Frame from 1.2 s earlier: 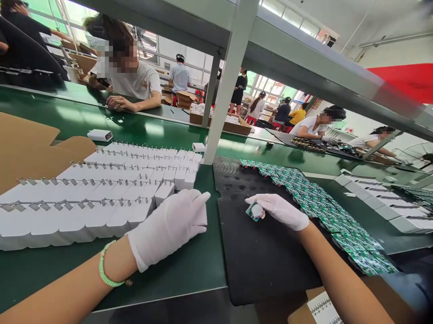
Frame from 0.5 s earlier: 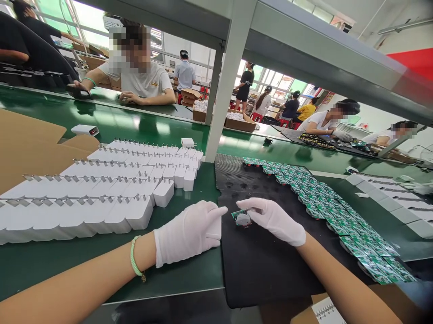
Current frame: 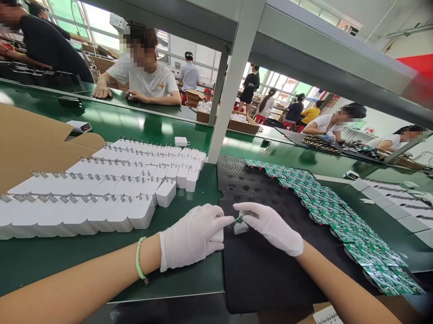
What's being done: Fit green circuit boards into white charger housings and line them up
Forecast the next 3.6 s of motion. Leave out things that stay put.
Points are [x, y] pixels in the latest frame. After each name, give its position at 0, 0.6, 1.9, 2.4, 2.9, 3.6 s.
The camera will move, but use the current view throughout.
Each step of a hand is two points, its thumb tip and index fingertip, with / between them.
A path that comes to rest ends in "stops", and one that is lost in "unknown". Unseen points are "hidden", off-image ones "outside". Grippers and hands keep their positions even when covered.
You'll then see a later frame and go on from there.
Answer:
white charger housing: [218, 233] [214, 226] [216, 225] [211, 229] [209, 232] [207, 236]
green circuit board: [240, 224] [241, 221] [228, 228] [223, 231] [224, 236] [223, 232]
left hand: [219, 242]/[230, 226] [214, 239]/[212, 221] [221, 236]/[220, 211] [213, 236]/[216, 213] unknown
right hand: [242, 217]/[233, 210] [247, 230]/[237, 205] [226, 237]/[221, 218] [226, 248]/[221, 223] [218, 252]/[218, 221] [222, 235]/[212, 198]

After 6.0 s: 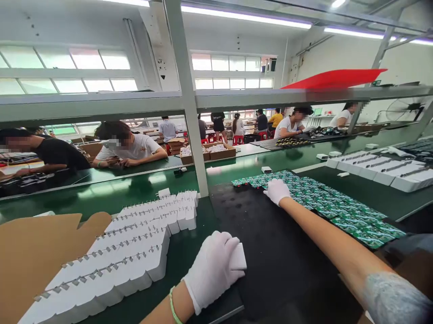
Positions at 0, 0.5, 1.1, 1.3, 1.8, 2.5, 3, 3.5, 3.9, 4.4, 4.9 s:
white charger housing: [237, 257] [232, 255] [233, 254] [233, 251] [225, 237] [219, 236] [216, 234] [216, 237] [216, 237] [220, 242] [221, 242]
green circuit board: hidden hidden [270, 184] [260, 193] [238, 228] [234, 231] [229, 229] [231, 231] [228, 233] [231, 239] [232, 239]
left hand: [238, 273]/[237, 250] [238, 272]/[233, 244] [238, 269]/[231, 247] [237, 266]/[230, 246] [229, 248]/[221, 230] [225, 242]/[219, 228] [223, 235]/[215, 226] [222, 234]/[214, 225] [225, 237]/[215, 227] [225, 240]/[219, 228] [228, 242]/[220, 230]
right hand: [263, 190]/[266, 185] [265, 194]/[267, 188] [264, 184]/[268, 183] [254, 190]/[258, 195] [233, 217]/[231, 220] [228, 219]/[224, 212] [228, 212]/[226, 217] [235, 212]/[232, 222] [230, 215]/[230, 226] [231, 217]/[235, 231] [234, 217]/[237, 233]

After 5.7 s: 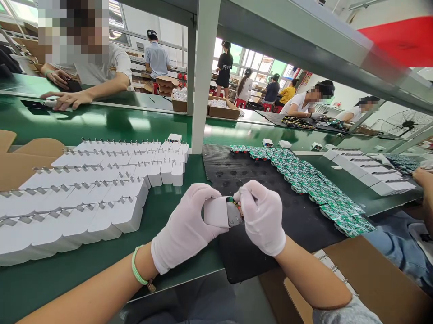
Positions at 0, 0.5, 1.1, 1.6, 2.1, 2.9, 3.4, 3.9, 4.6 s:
left hand: [223, 217]/[219, 198] [221, 218]/[219, 200] [221, 217]/[220, 200] [218, 212]/[223, 197] [218, 209]/[222, 194] [217, 207]/[222, 193] [218, 207]/[223, 196] [223, 213]/[225, 198] [223, 213]/[225, 199]

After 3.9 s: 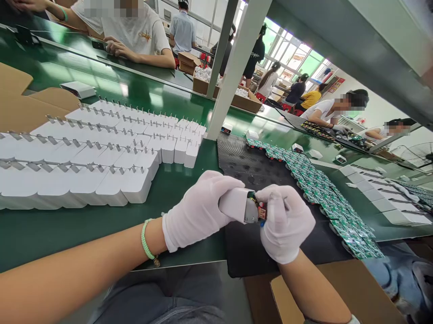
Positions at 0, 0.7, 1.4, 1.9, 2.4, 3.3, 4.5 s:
white charger housing: [234, 204] [234, 205] [239, 202] [235, 195] [236, 197] [239, 200] [206, 112]
green circuit board: [254, 210] [256, 208] [255, 204] [251, 202] [247, 205] [242, 205] hidden
left hand: [236, 204]/[241, 189] [235, 204]/[241, 190] [239, 210]/[242, 186] [241, 214]/[237, 180] [236, 216]/[238, 178] [232, 205]/[236, 185] [215, 114]/[213, 108]
right hand: [268, 189]/[258, 201] [271, 186]/[259, 200] [272, 188]/[250, 168] [262, 186]/[245, 174] [245, 194]/[239, 178] [243, 194]/[218, 177] [225, 186]/[215, 165]

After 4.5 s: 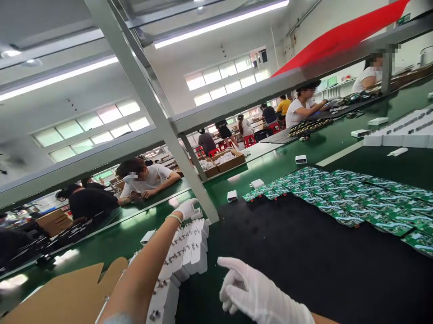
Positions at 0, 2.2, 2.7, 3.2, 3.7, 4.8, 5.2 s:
white charger housing: [198, 212] [81, 287] stops
white charger housing: hidden [250, 300] [249, 298] [247, 296] [241, 291] [240, 302] [245, 306]
green circuit board: hidden [246, 199] [246, 199] [257, 230] [263, 250] [282, 295] [263, 302]
left hand: [205, 206]/[203, 202] outside/[240, 297] outside/[238, 296] [255, 322]/[239, 295] [248, 315]/[235, 290] outside/[236, 305] outside/[242, 300]
right hand: [222, 292]/[216, 263] [245, 206]/[246, 202] [244, 204]/[245, 201] [268, 233]/[253, 218] [263, 259]/[257, 243] [270, 278]/[270, 271] [262, 288]/[258, 272]

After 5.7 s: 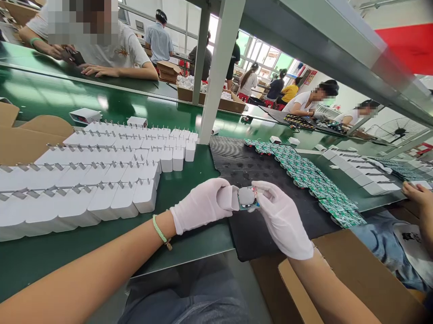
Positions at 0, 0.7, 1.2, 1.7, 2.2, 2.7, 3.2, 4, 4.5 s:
white charger housing: [228, 198] [228, 200] [231, 203] [232, 205] [233, 208] [235, 205] [233, 203] [233, 204] [230, 202]
green circuit board: [248, 198] [246, 201] [244, 206] [241, 206] [244, 211] [247, 210] [250, 209] [251, 209] [256, 206]
left hand: [232, 210]/[229, 194] [235, 207]/[232, 190] [238, 211]/[237, 194] [238, 213]/[237, 191] [240, 212]/[244, 196] [236, 199]/[238, 204] [236, 200]/[242, 191] [236, 202]/[243, 196] [239, 216]/[239, 191]
right hand: [255, 191]/[253, 183] [253, 202]/[255, 189] [247, 211]/[245, 196] [245, 208]/[245, 186] [245, 207]/[234, 185] [242, 200]/[243, 200] [257, 202]/[256, 203] [260, 198]/[259, 200] [267, 199]/[260, 191]

